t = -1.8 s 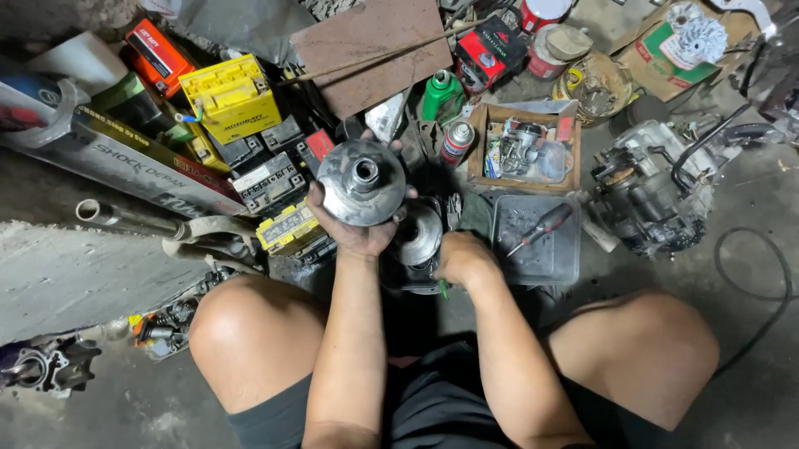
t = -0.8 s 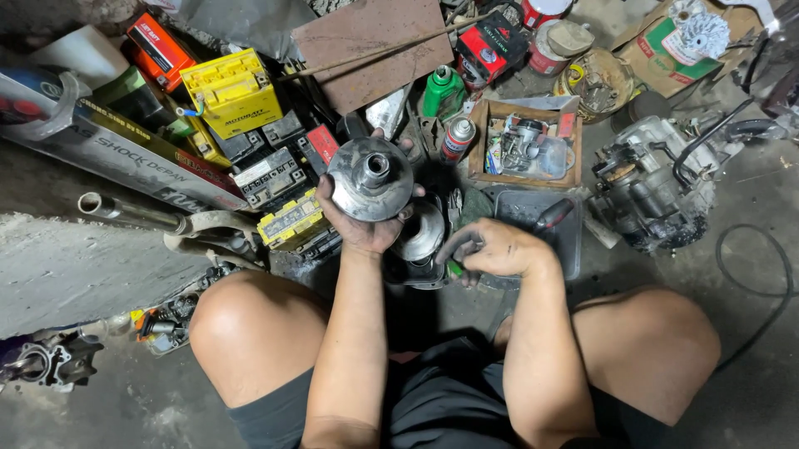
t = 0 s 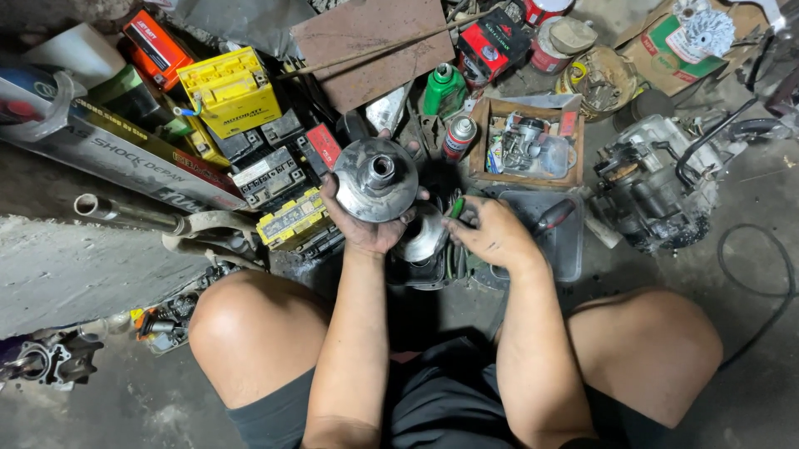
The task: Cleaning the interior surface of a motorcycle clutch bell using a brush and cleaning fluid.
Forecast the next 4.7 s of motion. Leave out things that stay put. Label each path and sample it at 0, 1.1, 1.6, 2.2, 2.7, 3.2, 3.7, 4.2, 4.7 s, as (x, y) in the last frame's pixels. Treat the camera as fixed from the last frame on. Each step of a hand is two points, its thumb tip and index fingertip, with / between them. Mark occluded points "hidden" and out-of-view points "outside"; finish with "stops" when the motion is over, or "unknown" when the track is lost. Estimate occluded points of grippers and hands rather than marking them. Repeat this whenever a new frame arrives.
round metal clutch pulley with shaft: (375, 181) (402, 185) (401, 182) (399, 180) (390, 177) (387, 176) (396, 178) (404, 182) (406, 184)
green-handled cleaning brush: (449, 224) (433, 232) (435, 232) (437, 235) (448, 247) (459, 205) (459, 201) (462, 203) (476, 187)
left hand: (326, 171)/(384, 129) (358, 167)/(410, 134) (361, 169)/(410, 133) (361, 180)/(405, 133) (349, 176)/(396, 129) (339, 168)/(390, 123) (349, 172)/(401, 125) (360, 169)/(413, 131) (353, 166)/(419, 139)
right hand: (447, 225)/(450, 224) (416, 227)/(423, 223) (419, 238)/(428, 236) (422, 243)/(429, 235) (464, 241)/(461, 234) (487, 208)/(478, 199) (484, 201)/(474, 197) (483, 199)/(476, 195) (504, 188)/(494, 184)

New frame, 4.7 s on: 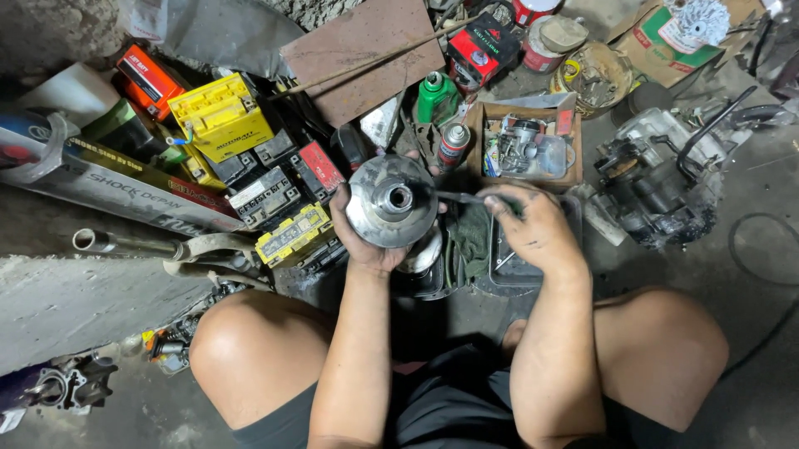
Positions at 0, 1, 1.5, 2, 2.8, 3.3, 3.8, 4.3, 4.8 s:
round metal clutch pulley with shaft: (392, 201) (415, 216) (413, 215) (417, 221) (406, 225) (425, 230) stops
green-handled cleaning brush: (464, 198) (467, 203) (463, 206) (467, 189) (466, 204) (458, 209) (450, 218) stops
left hand: (338, 187)/(403, 156) (372, 186)/(433, 172) (373, 185)/(432, 169) (385, 187)/(439, 184) (366, 194)/(432, 182) (388, 189)/(442, 195) (387, 190)/(448, 199) stops
right hand: (492, 199)/(482, 195) (484, 202)/(487, 198) (475, 200)/(476, 202) (477, 189)/(485, 194) (490, 203)/(497, 204) (462, 203)/(469, 211) (460, 209)/(467, 215) (460, 215)/(467, 217) (462, 220)/(469, 220)

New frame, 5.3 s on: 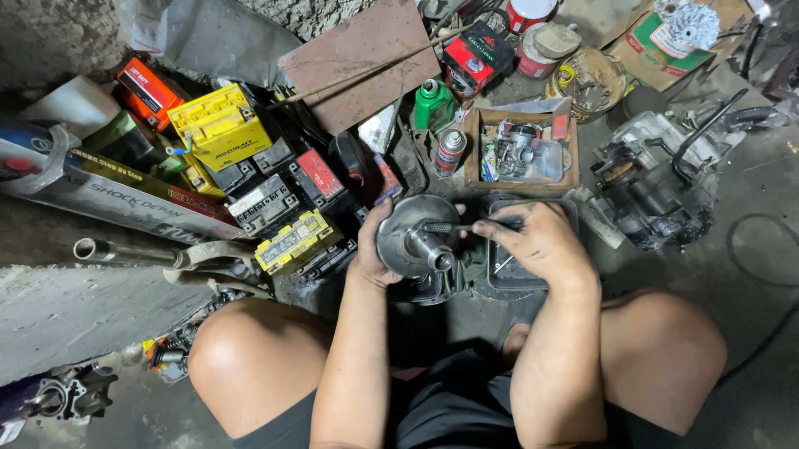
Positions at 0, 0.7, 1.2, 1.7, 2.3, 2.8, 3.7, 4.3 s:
round metal clutch pulley with shaft: (418, 237) (424, 238) (423, 235) (421, 235) (421, 238) (421, 235) (422, 238) (401, 215)
green-handled cleaning brush: (464, 227) (454, 220) (468, 210) (468, 209) (451, 223) (452, 225) (471, 204) (457, 220)
left hand: (390, 188)/(448, 199) (395, 203)/(441, 204) (396, 197)/(448, 201) (392, 189)/(450, 194) (395, 203)/(437, 203) (397, 198)/(443, 200) (402, 196)/(446, 203) (359, 189)/(416, 174)
right hand: (478, 221)/(486, 222) (468, 219)/(477, 213) (476, 210)/(482, 209) (475, 208)/(483, 210) (461, 219)/(465, 221) (461, 217)/(468, 221) (478, 202)/(488, 208) (469, 215)/(475, 217)

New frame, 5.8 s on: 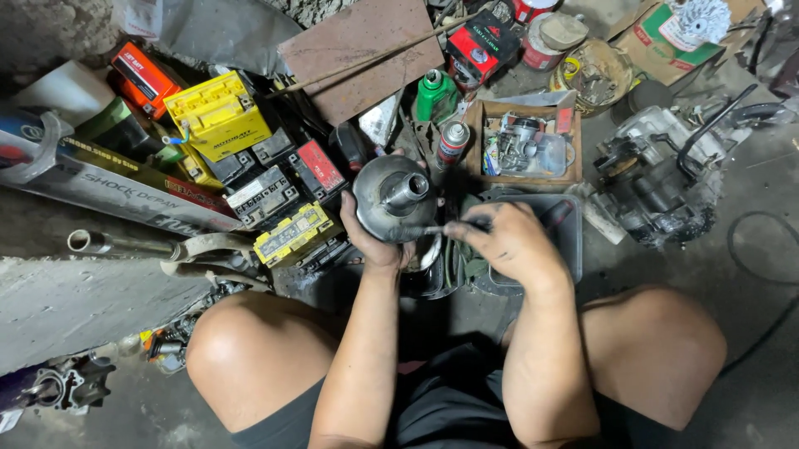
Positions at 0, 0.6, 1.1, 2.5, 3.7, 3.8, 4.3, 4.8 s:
round metal clutch pulley with shaft: (395, 198) (391, 196) (390, 197) (364, 193) (393, 199) (390, 201) stops
green-handled cleaning brush: (437, 229) (429, 211) (430, 224) hidden (429, 218) (425, 218) (442, 225) (456, 222)
left hand: (348, 193)/(392, 154) (340, 182)/(372, 154) (335, 182)/(368, 155) (316, 198)/(360, 150) (341, 193)/(369, 153) (342, 195)/(366, 154) (339, 208)/(370, 152) (336, 199)/(375, 154)
right hand: (451, 222)/(458, 223) (440, 210)/(447, 212) (444, 218)/(451, 221) (425, 266)/(431, 263) (443, 223)/(440, 216) (440, 223)/(437, 216) (462, 229)/(458, 226) (475, 221)/(469, 216)

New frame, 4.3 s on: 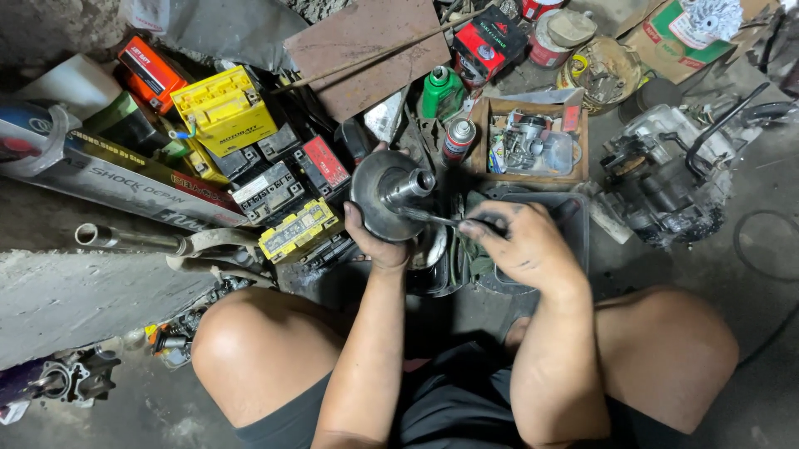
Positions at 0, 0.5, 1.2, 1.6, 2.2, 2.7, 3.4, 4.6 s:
round metal clutch pulley with shaft: (392, 196) (391, 195) (390, 191) (382, 193) (381, 197) (383, 196) (403, 203) (405, 207)
green-handled cleaning brush: (449, 222) (463, 219) (446, 234) (458, 209) (456, 206) (451, 206) (461, 195) (478, 196)
left hand: (346, 203)/(378, 147) (343, 194)/(382, 149) (343, 195)/(386, 145) (327, 195)/(379, 144) (327, 184)/(380, 147) (328, 184)/(380, 153) (345, 178)/(408, 154) (353, 179)/(418, 160)
right hand: (470, 226)/(465, 222) (482, 218)/(477, 213) (457, 229)/(453, 231) (476, 216)/(472, 218) (473, 210)/(468, 213) (464, 214)/(459, 213) (475, 201)/(472, 202) (488, 203)/(484, 200)

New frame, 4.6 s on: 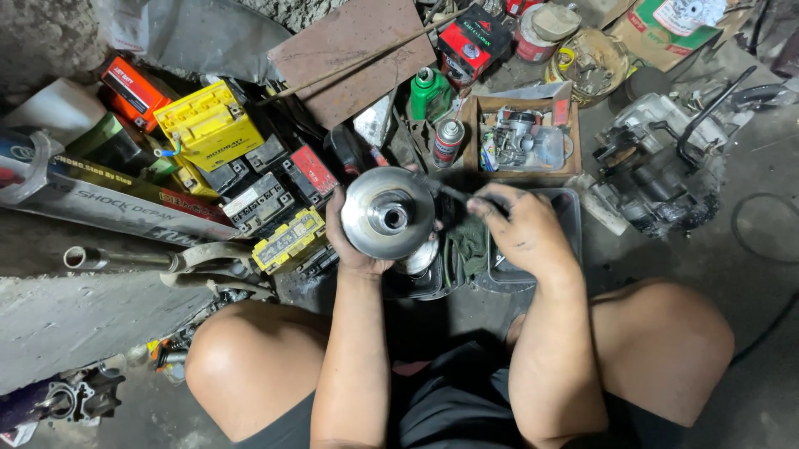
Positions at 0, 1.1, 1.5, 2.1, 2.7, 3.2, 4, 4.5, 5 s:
round metal clutch pulley with shaft: (388, 213) (407, 229) (405, 225) (410, 215) (411, 200) (412, 186) (405, 201) (399, 202) (399, 205)
green-handled cleaning brush: (462, 197) (452, 221) (458, 199) (434, 200) (440, 173) (432, 168) (434, 184) (432, 184) (446, 183)
left hand: (334, 189)/(398, 165) (374, 186)/(435, 195) (366, 185)/(430, 184) (372, 181)/(418, 167) (366, 167)/(413, 157) (365, 151)/(418, 146) (358, 171)/(411, 157) (354, 182)/(406, 156) (352, 187)/(399, 164)
right hand: (472, 204)/(469, 201) (470, 213)/(466, 212) (472, 203)/(471, 202) (448, 197)/(453, 203) (450, 171)/(456, 177) (448, 164)/(455, 165) (447, 185)/(453, 191) (448, 184)/(456, 191) (465, 184)/(474, 195)

